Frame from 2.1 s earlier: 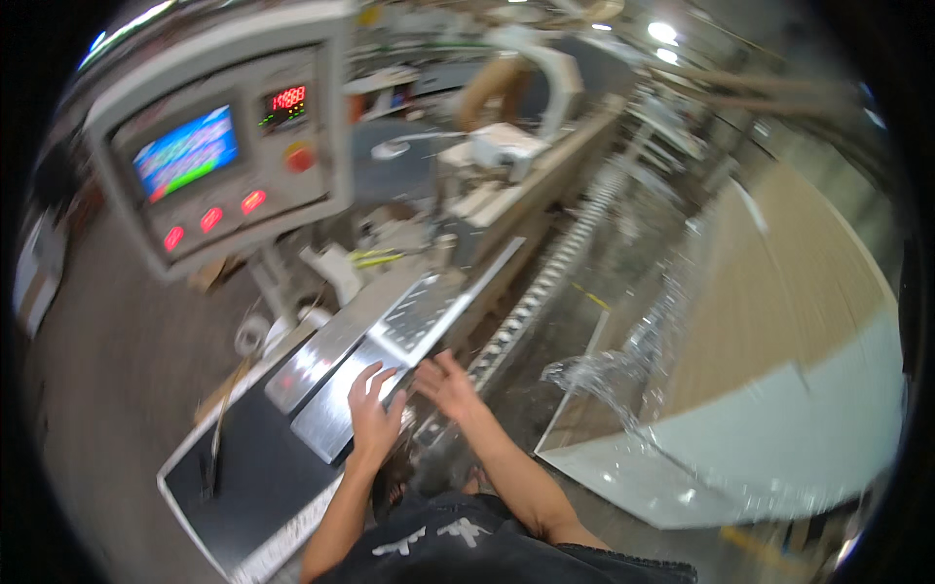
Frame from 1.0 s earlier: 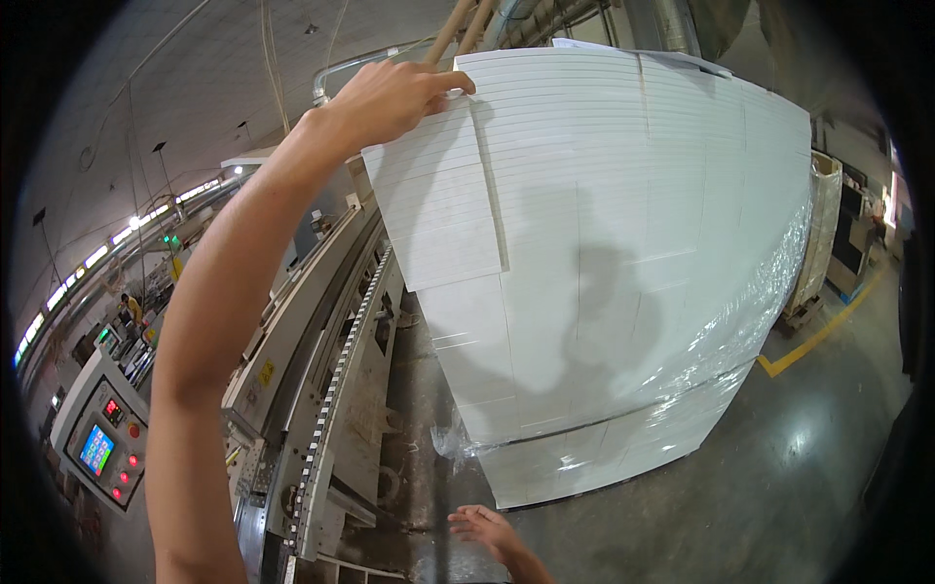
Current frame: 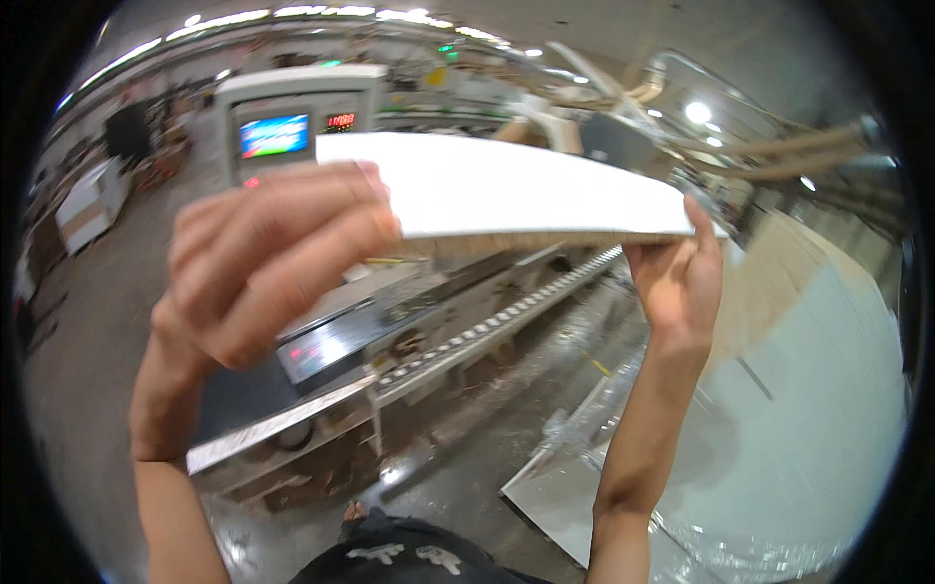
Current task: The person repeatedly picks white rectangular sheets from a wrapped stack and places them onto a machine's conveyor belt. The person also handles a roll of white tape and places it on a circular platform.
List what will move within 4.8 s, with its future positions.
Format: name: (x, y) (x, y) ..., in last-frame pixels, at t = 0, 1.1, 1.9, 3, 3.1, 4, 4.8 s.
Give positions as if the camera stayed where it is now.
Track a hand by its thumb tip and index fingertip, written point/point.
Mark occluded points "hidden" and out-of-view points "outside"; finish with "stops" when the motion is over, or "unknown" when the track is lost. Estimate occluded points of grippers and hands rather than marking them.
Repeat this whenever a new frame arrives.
white rectangular panel: (511, 190) (306, 369) (346, 337) (411, 300) (415, 297) hidden hidden
white rectangular panel: hidden hidden hidden hidden hidden (854, 299) (839, 278)
left hand: (358, 249)/(399, 227) (250, 439)/(232, 424) (278, 412)/(261, 396) (322, 366)/(316, 351) (320, 366)/(315, 351) (807, 322)/(825, 324) (839, 294)/(854, 287)
right hand: (692, 201)/(656, 188) (331, 376)/(362, 373) (369, 367)/(395, 340) (424, 318)/(402, 337) (430, 316)/(407, 334) (561, 527)/(551, 514) (597, 500)/(588, 486)

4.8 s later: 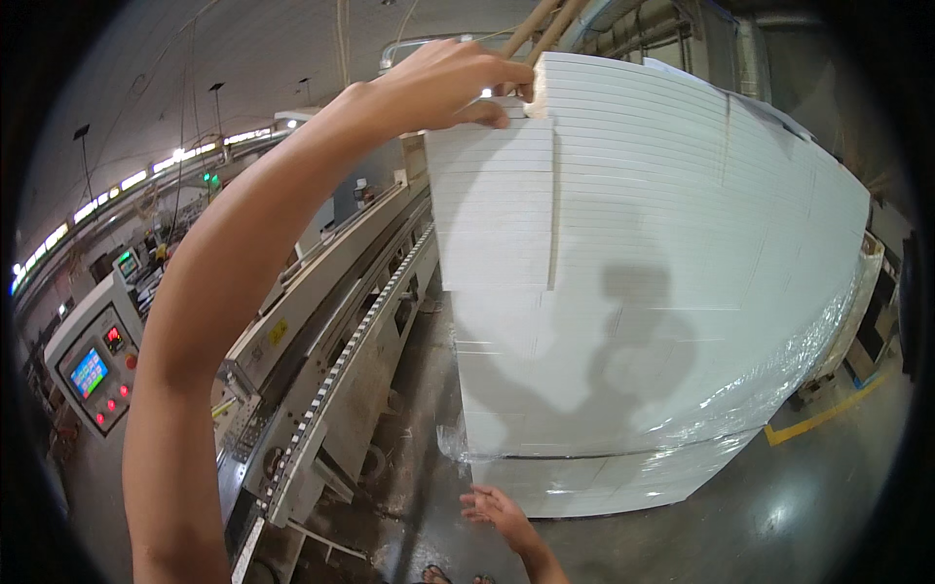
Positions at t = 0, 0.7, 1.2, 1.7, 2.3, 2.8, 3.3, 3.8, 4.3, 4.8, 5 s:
white rectangular panel: (482, 107) (192, 176) (152, 467) (217, 545) (226, 525) (224, 501) (235, 466) (253, 446) (267, 415) hidden hidden
left hand: (507, 120)/(528, 91) (102, 259)/(98, 213) (119, 540)/(100, 528) outside outside outside/(216, 583) (238, 549)/(216, 541) (257, 502)/(237, 500) (255, 519)/(232, 504) (257, 405)/(247, 368) (324, 302)/(324, 260)
right hand: (481, 499)/(472, 489) (404, 192)/(364, 200) (232, 444)/(226, 423) (248, 540)/(244, 536) (252, 540)/(265, 499) (246, 523)/(262, 486) (263, 485)/(275, 448) (256, 463)/(275, 480) (274, 454)/(272, 467) (371, 518)/(377, 514) (434, 531)/(435, 525)

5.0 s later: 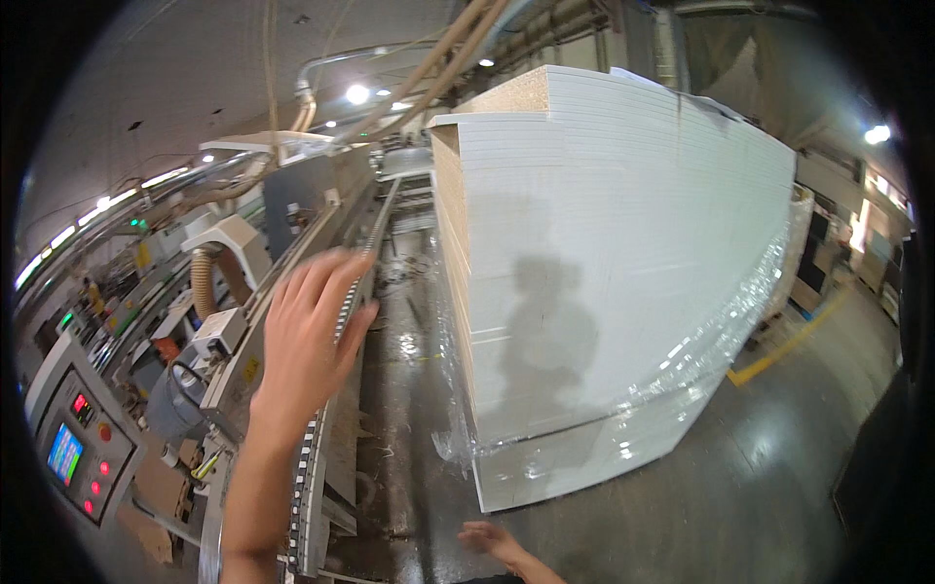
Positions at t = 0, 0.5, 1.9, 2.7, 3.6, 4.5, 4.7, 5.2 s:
white rectangular panel: (479, 117) (455, 120) outside outside (241, 529) (244, 471) (251, 452) hidden
left hand: (362, 306)/(365, 258) (415, 133)/(428, 113) unknown
right hand: (469, 531)/(464, 527) (527, 499)/(522, 493) outside/(306, 579) outside/(277, 542) (274, 518)/(269, 482) (256, 481)/(264, 503) (278, 499)/(281, 505) (392, 577)/(400, 581)

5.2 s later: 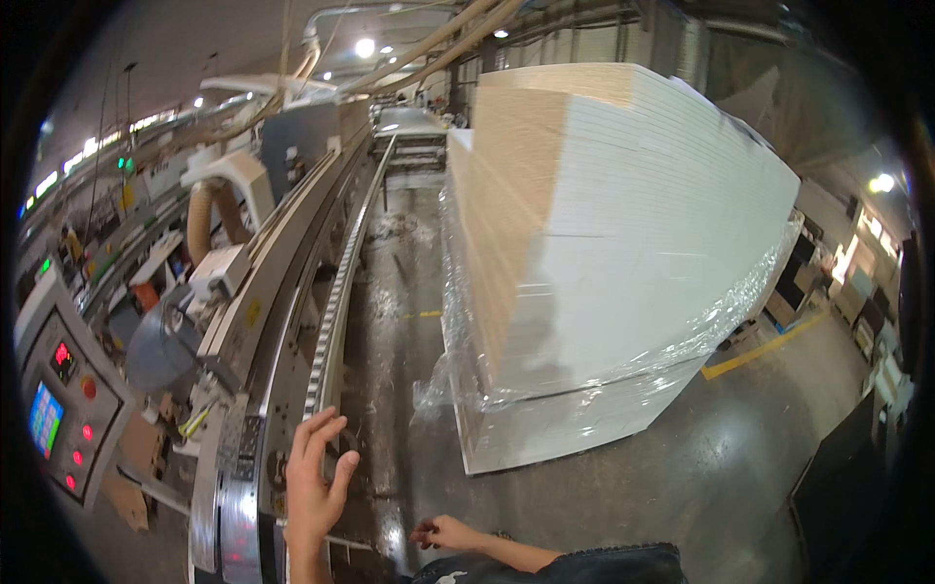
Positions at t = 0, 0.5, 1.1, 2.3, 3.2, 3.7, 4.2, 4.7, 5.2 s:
white rectangular panel: (548, 93) (548, 93) (535, 92) (285, 565) (263, 577) (246, 553) (242, 503) (243, 478) (244, 445)
left hand: (357, 456)/(342, 423) (642, 131)/(663, 112) (610, 116)/(617, 107) outside outside outside outside (276, 563)/(252, 567) (270, 541)/(248, 543)
right hand: (411, 534)/(415, 538) (497, 496)/(489, 498) (525, 481)/(514, 487) (314, 560)/(290, 531) (275, 566)/(285, 527) (272, 543)/(274, 500) (287, 500)/(276, 474) (277, 450)/(278, 422) (260, 457)/(266, 479)

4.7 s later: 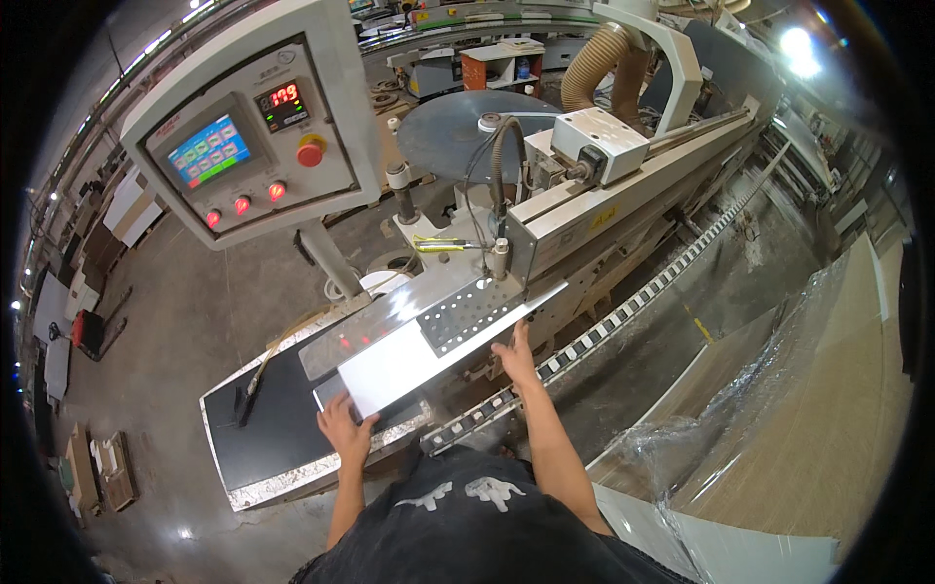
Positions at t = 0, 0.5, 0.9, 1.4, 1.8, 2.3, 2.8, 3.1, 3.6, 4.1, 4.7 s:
white rectangular panel: (435, 347) (467, 328) (557, 301) hidden hidden hidden hidden hidden hidden hidden hidden
white rectangular panel: hidden hidden hidden hidden hidden hidden hidden (574, 418) (388, 450) (368, 421) (378, 386)
left hand: (378, 418)/(352, 401) (395, 411)/(373, 390) (393, 422)/(386, 393) outside unknown
right hand: (493, 345)/(520, 318) (473, 357)/(454, 356) (507, 377)/(497, 370) (616, 570)/(607, 542) outside outside unknown

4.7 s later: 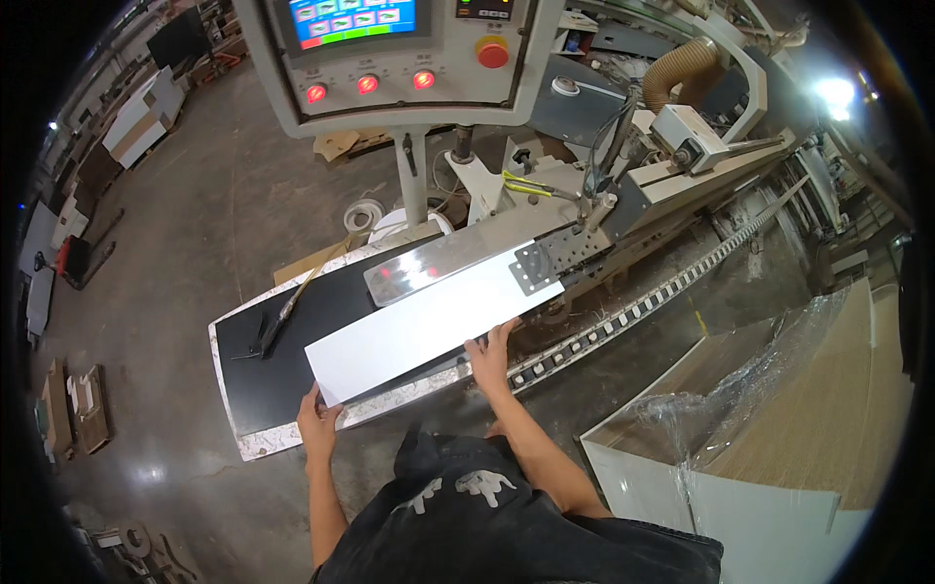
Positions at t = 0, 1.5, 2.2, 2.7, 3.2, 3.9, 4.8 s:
white rectangular panel: (434, 321) (552, 268) hidden hidden hidden hidden hidden
left hand: (341, 408)/(320, 383) (478, 347)/(471, 319) (809, 464)/(829, 458) unknown
right hand: (468, 340)/(511, 316) (547, 309)/(514, 302) (641, 469)/(630, 449) (658, 542)/(656, 524) (687, 540)/(684, 514) unknown

